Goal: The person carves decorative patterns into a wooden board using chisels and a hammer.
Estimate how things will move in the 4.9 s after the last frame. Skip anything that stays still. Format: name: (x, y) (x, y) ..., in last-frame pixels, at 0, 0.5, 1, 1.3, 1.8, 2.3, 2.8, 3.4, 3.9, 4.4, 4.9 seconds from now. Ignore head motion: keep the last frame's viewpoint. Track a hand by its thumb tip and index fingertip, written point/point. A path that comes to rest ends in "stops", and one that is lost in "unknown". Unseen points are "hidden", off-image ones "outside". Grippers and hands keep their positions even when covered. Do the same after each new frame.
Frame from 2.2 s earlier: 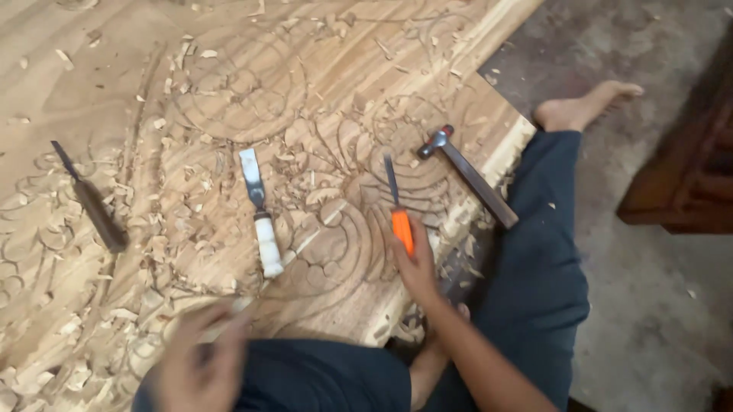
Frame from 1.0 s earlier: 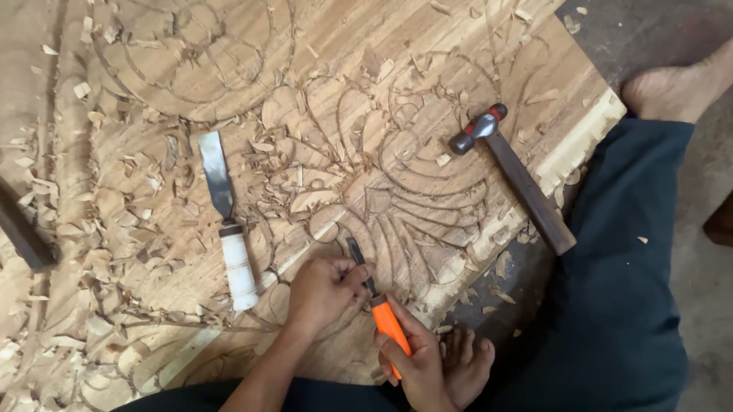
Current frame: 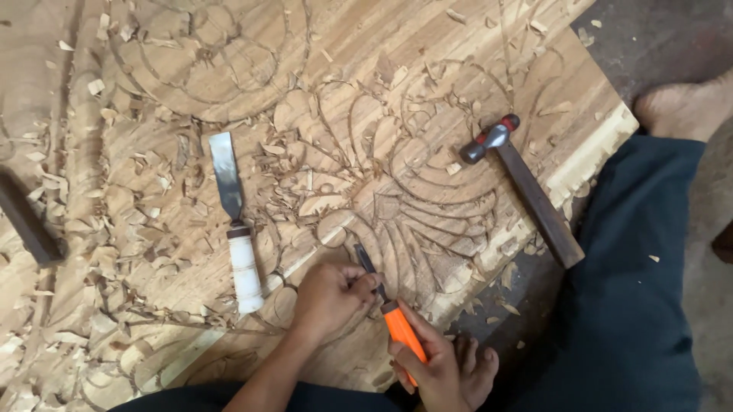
orange-handled chisel: (391, 310) (386, 299) (378, 300) (381, 283) (400, 317) (371, 308) (375, 297) (375, 324) (375, 318) (365, 309) (378, 315)
left hand: (374, 275)/(374, 284) (372, 269)/(372, 277) (358, 266)/(361, 278) (357, 263)/(362, 279) (374, 301)/(374, 301) (367, 285)/(358, 312) (364, 279)/(360, 302) (367, 290)/(362, 304) (363, 286)/(364, 295) (356, 272)/(359, 282) (368, 283)/(362, 288)
right hand: (392, 347)/(398, 302) (391, 336)/(392, 293) (404, 336)/(403, 299) (435, 322)/(421, 298) (429, 331)/(421, 302) (377, 339)/(387, 301) (388, 323)/(388, 287) (372, 366)/(388, 311) (376, 359)/(387, 310) (364, 354)/(376, 301) (373, 365)/(387, 307)

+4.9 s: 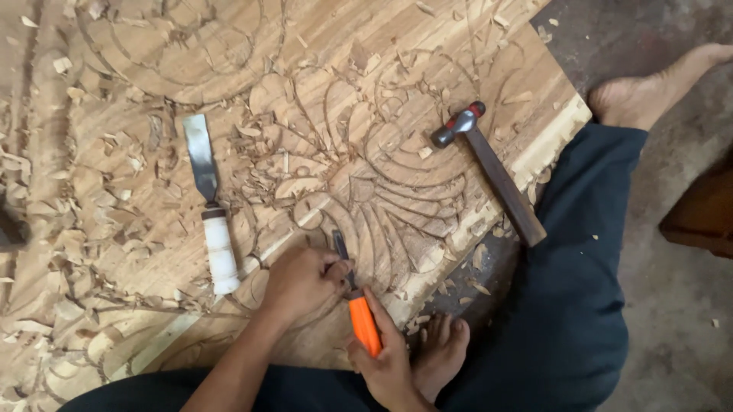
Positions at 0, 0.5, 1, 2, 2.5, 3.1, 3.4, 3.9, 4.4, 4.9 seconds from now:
orange-handled chisel: (355, 298) (358, 297) (356, 285) (359, 297) (359, 287) (345, 285) (315, 282) (398, 175) (386, 163) (386, 163)
narrow chisel with dark wooden handle: (3, 229) (3, 229) (3, 229) (3, 229) (3, 229) (3, 229) (3, 229) outside (212, 219) (353, 282)
left hand: (345, 265)/(340, 272) (347, 262)/(347, 266) (345, 263)/(343, 272) (351, 270)/(349, 275) (346, 263)/(346, 269) (339, 252)/(341, 258) (318, 249)/(324, 257) outside (210, 222)/(234, 229) (340, 255)/(343, 259)
right hand: (351, 346)/(364, 290) (355, 338)/(368, 288) (359, 334)/(367, 284) (356, 348)/(368, 292) (363, 331)/(367, 280) (344, 334)/(355, 279) (302, 328)/(334, 277) (385, 207)/(402, 174) (362, 283)/(364, 241) (366, 322)/(371, 282)

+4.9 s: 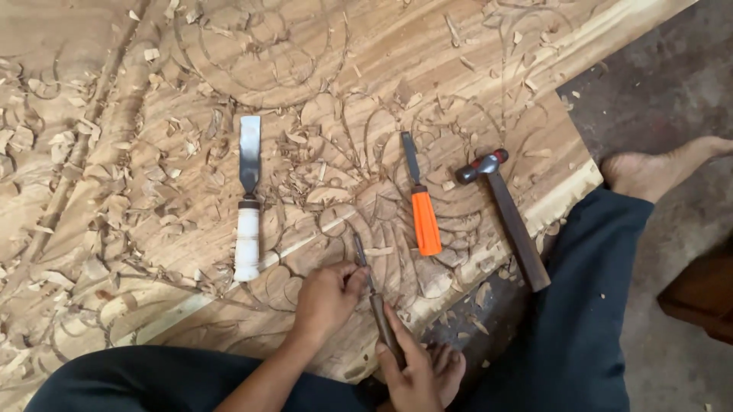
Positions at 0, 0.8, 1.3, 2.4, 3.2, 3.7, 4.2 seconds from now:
narrow chisel with dark wooden handle: (377, 302) (377, 299) (371, 287) (378, 293) (383, 281) (416, 277) (379, 306)
left hand: (365, 274)/(365, 278) (362, 265)/(364, 270) (361, 262)/(364, 269) (373, 264)/(367, 277) (374, 256)/(367, 271) (374, 278)/(373, 259) (365, 299)/(363, 301)
right hand: (378, 345)/(389, 306) (386, 344)/(389, 312) (381, 339)/(385, 303) (390, 338)/(394, 300) (399, 322)/(396, 286) (412, 328)/(426, 290) (383, 344)/(398, 307)

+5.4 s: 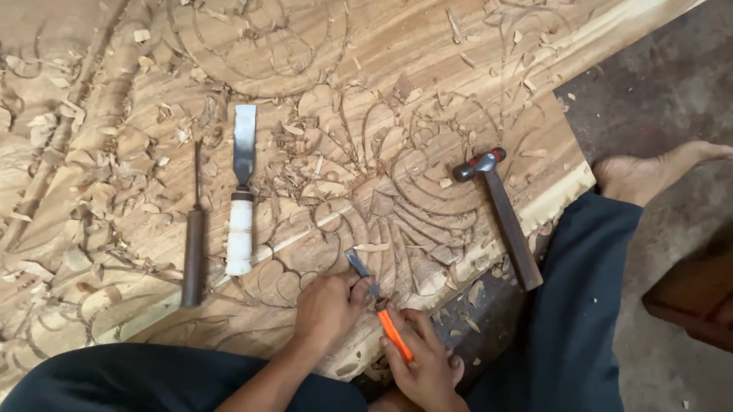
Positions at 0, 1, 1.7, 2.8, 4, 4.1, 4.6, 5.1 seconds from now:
orange-handled chisel: (381, 308) (370, 281) (377, 302) (376, 299) (375, 303) (373, 301) (380, 276) (381, 289)
left hand: (367, 283)/(361, 284) (362, 262)/(363, 271) (365, 270)/(366, 277) (362, 267)/(363, 271) (362, 274)/(369, 285) (361, 271)/(367, 280) (360, 258)/(367, 275) (364, 266)/(362, 279)
right hand: (385, 341)/(390, 307) (379, 322)/(383, 289) (385, 332)/(388, 294) (381, 332)/(384, 294) (382, 339)/(382, 298) (381, 333)/(381, 296) (399, 312)/(387, 270) (391, 325)/(391, 289)

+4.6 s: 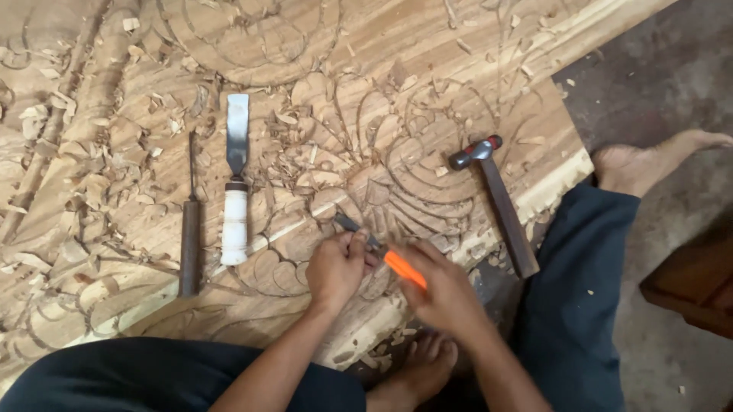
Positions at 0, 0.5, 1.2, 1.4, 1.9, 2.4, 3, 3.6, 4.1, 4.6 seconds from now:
orange-handled chisel: (385, 253) (385, 263) (386, 252) (389, 239) (396, 269) (390, 243) (421, 258) (353, 308) (397, 279) (403, 292)
left hand: (365, 233)/(372, 251) (369, 242)/(367, 255) (370, 231)/(371, 249) (368, 223)/(372, 246) (381, 255)/(380, 261) (375, 234)/(379, 244) (348, 240)/(353, 229) (340, 276)/(345, 269) (346, 299)/(341, 297) (314, 222)/(345, 178)
right hand: (403, 286)/(391, 244) (396, 298)/(395, 264) (401, 286)/(396, 248) (410, 269)/(396, 227) (404, 303)/(406, 264) (405, 274)/(396, 234) (427, 288)/(436, 250) (364, 325)/(364, 289) (387, 322)/(402, 277) (406, 325)/(403, 290)

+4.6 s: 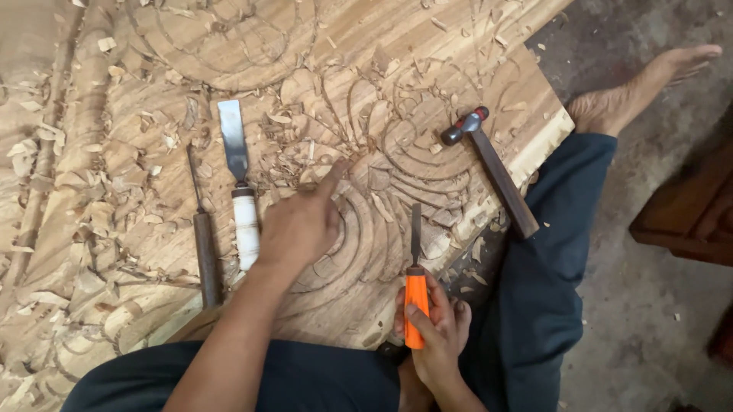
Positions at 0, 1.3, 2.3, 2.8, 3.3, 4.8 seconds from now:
orange-handled chisel: (416, 275) (374, 287) (378, 289) (376, 285) (374, 282) (371, 299)
left hand: (320, 223)/(342, 176) (364, 243)/(363, 253) (361, 238)/(365, 244) (359, 236)/(365, 243) (356, 237)/(359, 249) (354, 249)/(357, 253)
right hand: (424, 305)/(415, 272) (390, 308)/(378, 279) (394, 305)/(380, 277) (394, 299)/(378, 272) (391, 296)/(377, 269) (386, 316)/(373, 285)

